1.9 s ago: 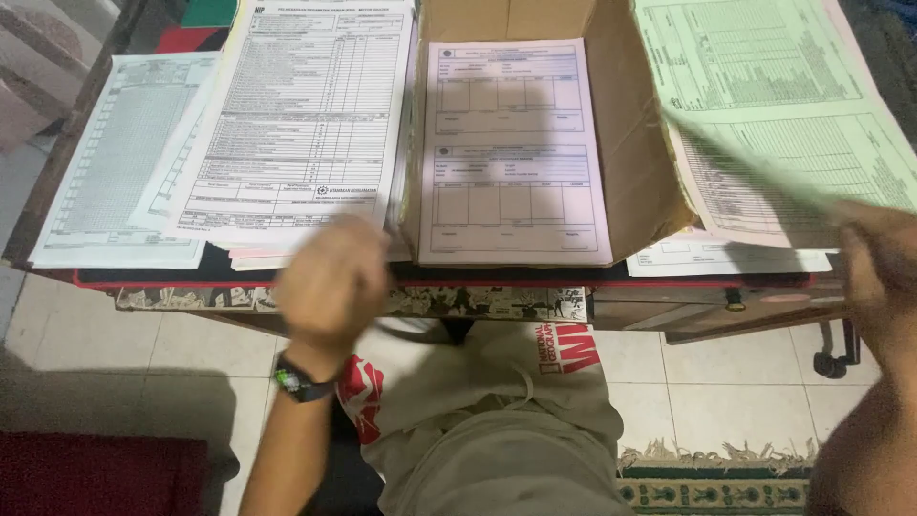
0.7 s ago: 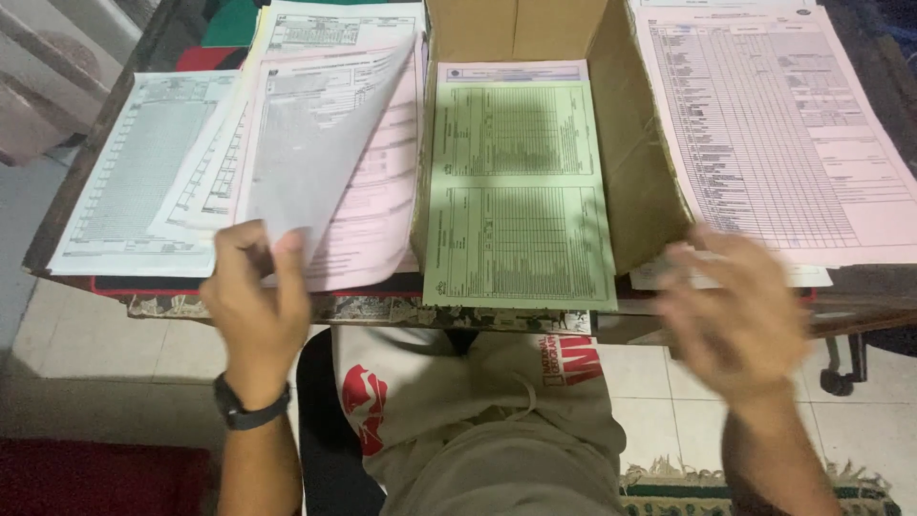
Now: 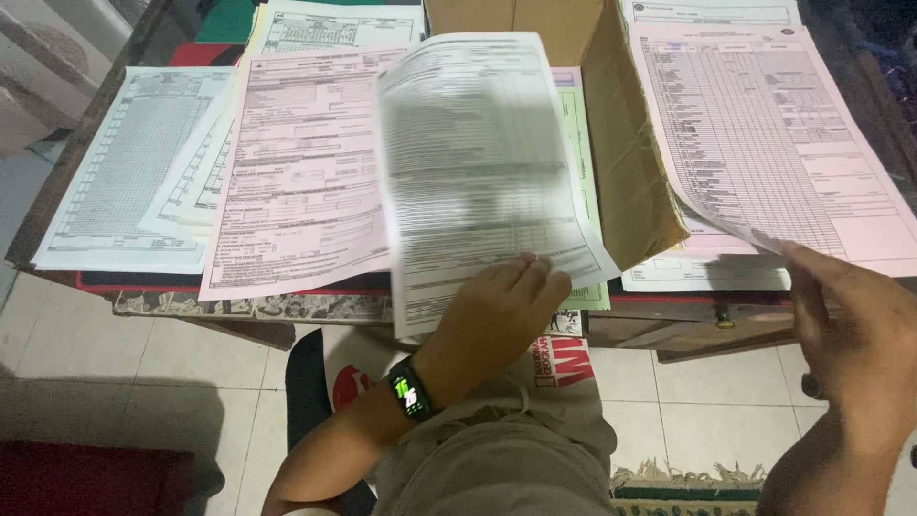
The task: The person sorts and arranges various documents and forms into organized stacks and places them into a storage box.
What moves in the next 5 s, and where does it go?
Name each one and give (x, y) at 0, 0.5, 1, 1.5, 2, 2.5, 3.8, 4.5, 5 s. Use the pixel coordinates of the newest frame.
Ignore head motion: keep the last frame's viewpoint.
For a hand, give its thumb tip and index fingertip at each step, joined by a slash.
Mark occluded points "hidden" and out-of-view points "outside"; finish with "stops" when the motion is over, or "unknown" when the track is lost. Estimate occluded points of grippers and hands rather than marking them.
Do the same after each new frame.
white checklist form: (484, 179) (515, 193) (520, 202) (520, 202) hidden hidden hidden hidden hidden
pale pink table form: (769, 140) (768, 141) (770, 146) (706, 153) (520, 205) hidden hidden hidden hidden
pink sectioned form: (305, 169) (305, 169) (333, 161) (331, 158) (387, 156) (499, 156) (516, 174) hidden hidden
plain yellow sheet: hidden (732, 233) (721, 253) (770, 164) (770, 164) (770, 164) (788, 161) (528, 199) (513, 176)
white grid form: hidden hidden hidden hidden (294, 121) (294, 121) (294, 121) (320, 133) (314, 146)
left hand: (555, 291)/(556, 283) (556, 319)/(557, 304) (395, 288)/(370, 241) (320, 238)/(317, 244) (421, 248)/(415, 252) (540, 267)/(536, 263) (352, 248)/(331, 206) (302, 238)/(299, 222) (302, 244)/(296, 245)
right hand: (796, 263)/(793, 249) (800, 267)/(791, 258) (784, 274)/(782, 247) (703, 295)/(711, 269) (480, 360)/(460, 330) (521, 278)/(545, 297) (878, 280)/(872, 257) (537, 326)/(503, 290) (518, 292)/(516, 245)

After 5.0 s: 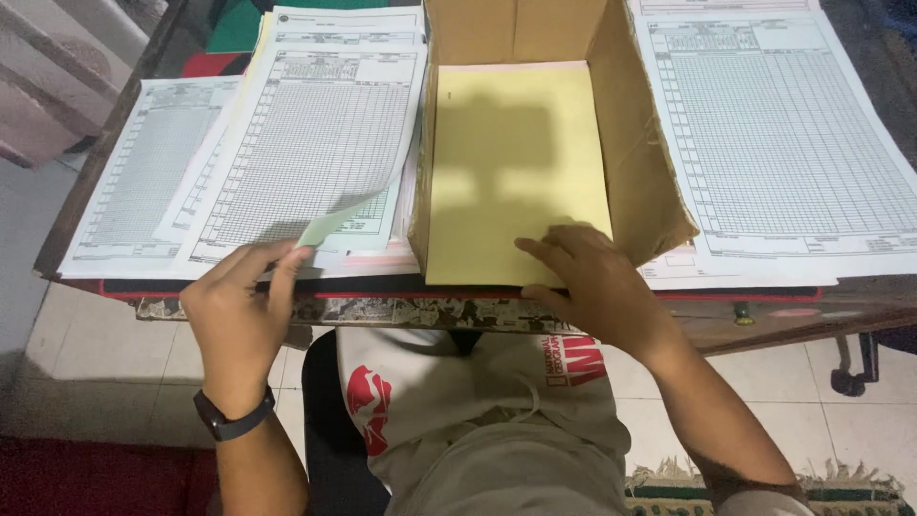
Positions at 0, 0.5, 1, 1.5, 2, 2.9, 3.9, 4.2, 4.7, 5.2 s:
plain yellow sheet: (517, 172) (518, 162) (571, 154) (571, 154) (571, 154) hidden hidden hidden hidden hidden
white grid form: (312, 151) (328, 146) (449, 150) (514, 159) (524, 179) hidden hidden hidden hidden hidden
pale blue grid form: (777, 140) (777, 140) (777, 140) (791, 145) (669, 135) (516, 163) (599, 261) hidden hidden hidden
green two-part form: (332, 225) (288, 157) (288, 157) (288, 157) (288, 157) (313, 146) (521, 138) (519, 156) (519, 172) (519, 172)
left hand: (307, 247)/(301, 249) (290, 236)/(292, 241) (540, 247)/(535, 236) (569, 275)/(572, 273) (474, 245)/(454, 193) (297, 240)/(294, 245) (554, 255)/(560, 256) (555, 271)/(549, 265) (381, 135)/(333, 64) (364, 152)/(320, 109)
right hand: (526, 290)/(523, 242) (531, 276)/(531, 243) (702, 276)/(748, 239) (839, 288)/(816, 244) (720, 254)/(687, 240) (509, 300)/(505, 239) (734, 204)/(764, 157) (725, 185)/(755, 111) (721, 181)/(739, 125) (715, 183)/(736, 124)

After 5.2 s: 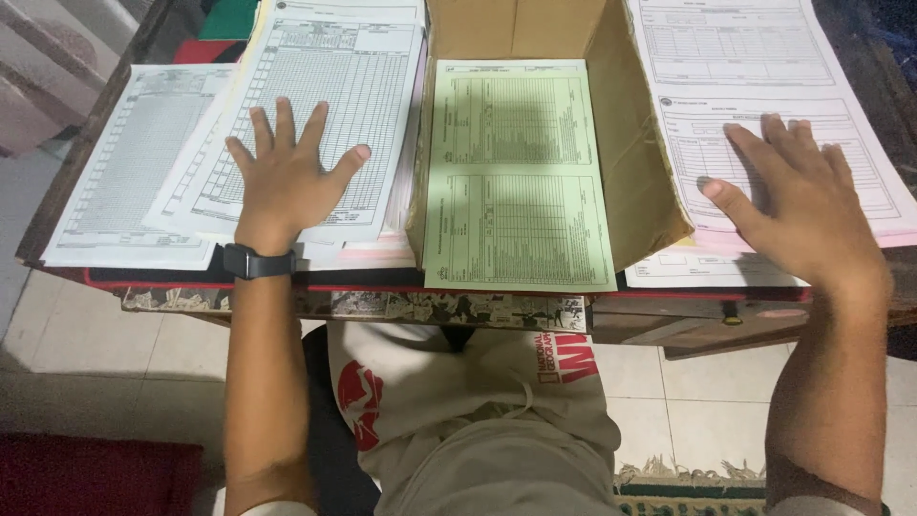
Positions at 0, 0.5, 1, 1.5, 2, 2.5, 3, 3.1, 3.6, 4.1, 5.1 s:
white two-part form: (752, 103) (768, 146) (774, 147) (797, 154) (536, 180) (516, 163) (516, 163) (518, 164) (518, 164) (518, 164) hidden
pale blue grid form: (312, 129) (312, 129) (312, 129) (312, 129) (312, 129) (312, 129) (312, 129) (312, 129) (309, 124) (321, 137) (515, 165)
left hand: (365, 147)/(321, 103) (361, 147)/(317, 102) (363, 148)/(319, 102) (367, 147)/(322, 103) (371, 151)/(325, 106) (369, 148)/(322, 116) (344, 141)/(316, 118) (335, 147)/(323, 142) (318, 242)/(325, 222) (279, 203)/(275, 206) (571, 285)/(566, 280)
right hand: (710, 189)/(731, 132) (748, 302)/(762, 208) (825, 272)/(822, 270) (835, 268)/(827, 240) (530, 313)/(507, 287) (508, 284)/(506, 226) (507, 280)/(511, 248) (516, 288)/(521, 260) (724, 297)/(760, 259) (807, 285)/(798, 264) unknown

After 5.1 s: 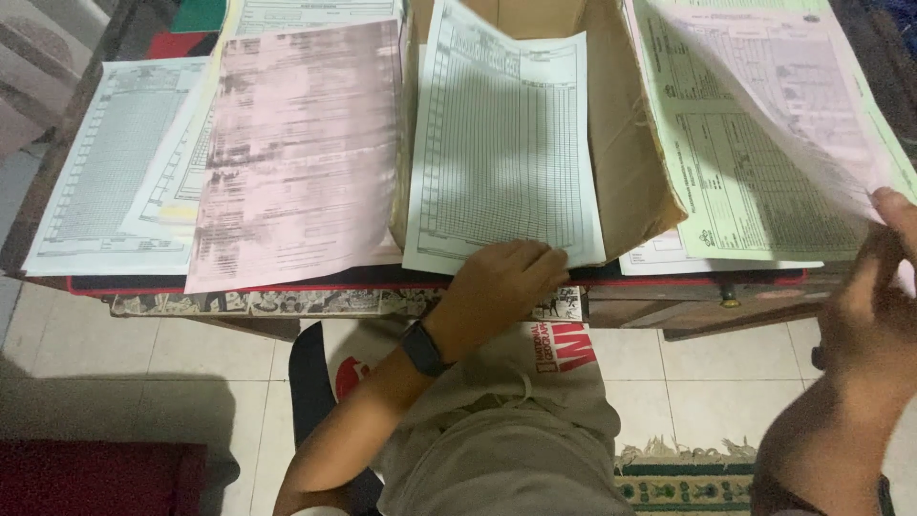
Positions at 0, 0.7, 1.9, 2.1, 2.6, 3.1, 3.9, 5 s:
pale pink table form: hidden (511, 184) (502, 45) (502, 45) (502, 45) (502, 45) hidden hidden
pink ink-smudged sheet: (301, 155) (299, 150) (475, 126) (500, 131) (504, 167) (504, 167) hidden hidden
green two-part form: (731, 172) (731, 172) (731, 172) (731, 172) (774, 120) (771, 133) (509, 152) (576, 285)
white two-part form: hidden (273, 96) (273, 96) (273, 96) (273, 96) (273, 96) (262, 123) (491, 160)
pale blue grid form: hidden hidden hidden hidden hidden (751, 231) (751, 231) (652, 163)
green two-part form: hidden hidden hidden hidden hidden hidden (322, 161) (291, 140)
left hand: (563, 270)/(557, 265) (359, 271)/(324, 233) (546, 235)/(539, 222) (536, 251)/(540, 249) (462, 282)/(461, 267) (301, 241)/(289, 212) (224, 230)/(216, 227) (525, 290)/(523, 283)

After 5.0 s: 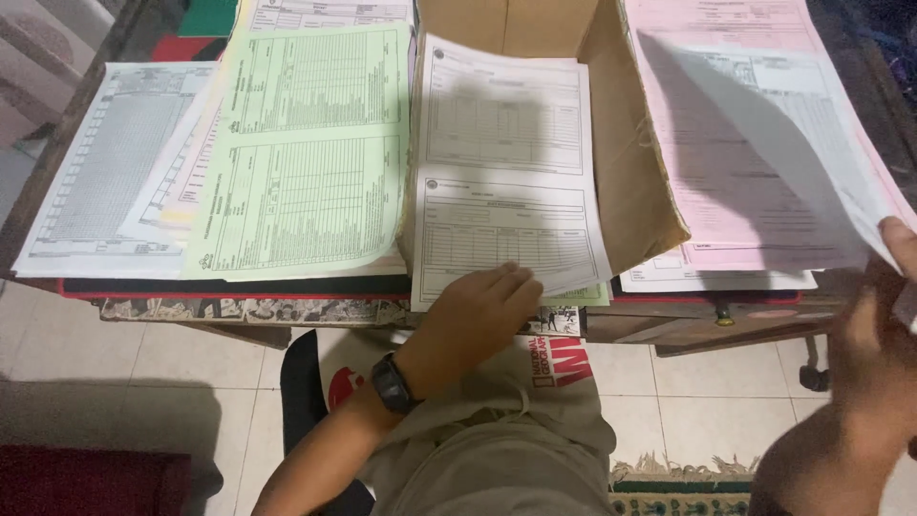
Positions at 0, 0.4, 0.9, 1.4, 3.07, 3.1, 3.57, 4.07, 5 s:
white two-part form: (504, 172) (469, 181) hidden hidden hidden hidden hidden hidden hidden
pale blue grid form: (665, 180) (618, 144) (515, 189) (511, 161) (512, 62) (512, 62) hidden hidden hidden
green two-part form: (308, 148) (308, 148) (299, 152) (365, 152) (513, 179) (513, 179) (513, 179) hidden hidden
pink sectioned form: (716, 158) (716, 158) (716, 158) (716, 158) hidden hidden (570, 149) (516, 177) hidden
white form with small boxes: (322, 14) (322, 14) (322, 14) (322, 14) (322, 14) (322, 14) (311, 129) (316, 126) (510, 171)
left hand: (534, 301)/(533, 294) (434, 265)/(418, 236) (312, 230)/(309, 230) (430, 213)/(431, 218) (321, 249)/(320, 220) (322, 248)/(319, 221) (300, 233)/(299, 232) (334, 225)/(331, 225) (548, 295)/(545, 276)

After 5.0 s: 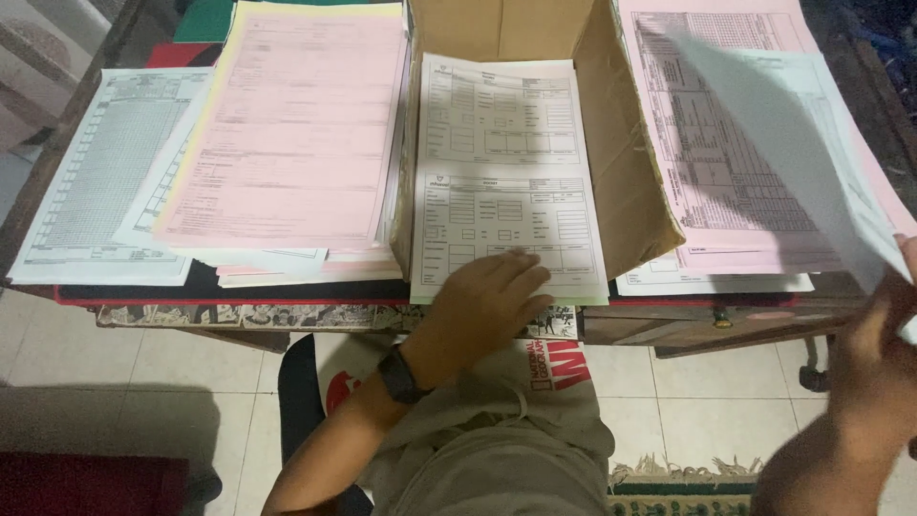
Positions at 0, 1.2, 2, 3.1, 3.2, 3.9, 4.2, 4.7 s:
pink faintly printed form: (291, 129) (294, 146) (522, 177) hidden hidden hidden hidden hidden
pink ruled table form: (716, 158) (716, 158) (786, 148) (502, 181) (502, 170) stops
yellow table form: (208, 107) (208, 107) (208, 107) (208, 107) (208, 107) (305, 137) (394, 148) (490, 167)
left hand: (544, 296)/(541, 277) (327, 227)/(324, 224) (542, 279)/(550, 292) (336, 239)/(324, 219) (330, 241)/(322, 226) (282, 210)/(266, 227) (487, 220)/(478, 229) (555, 285)/(546, 288)

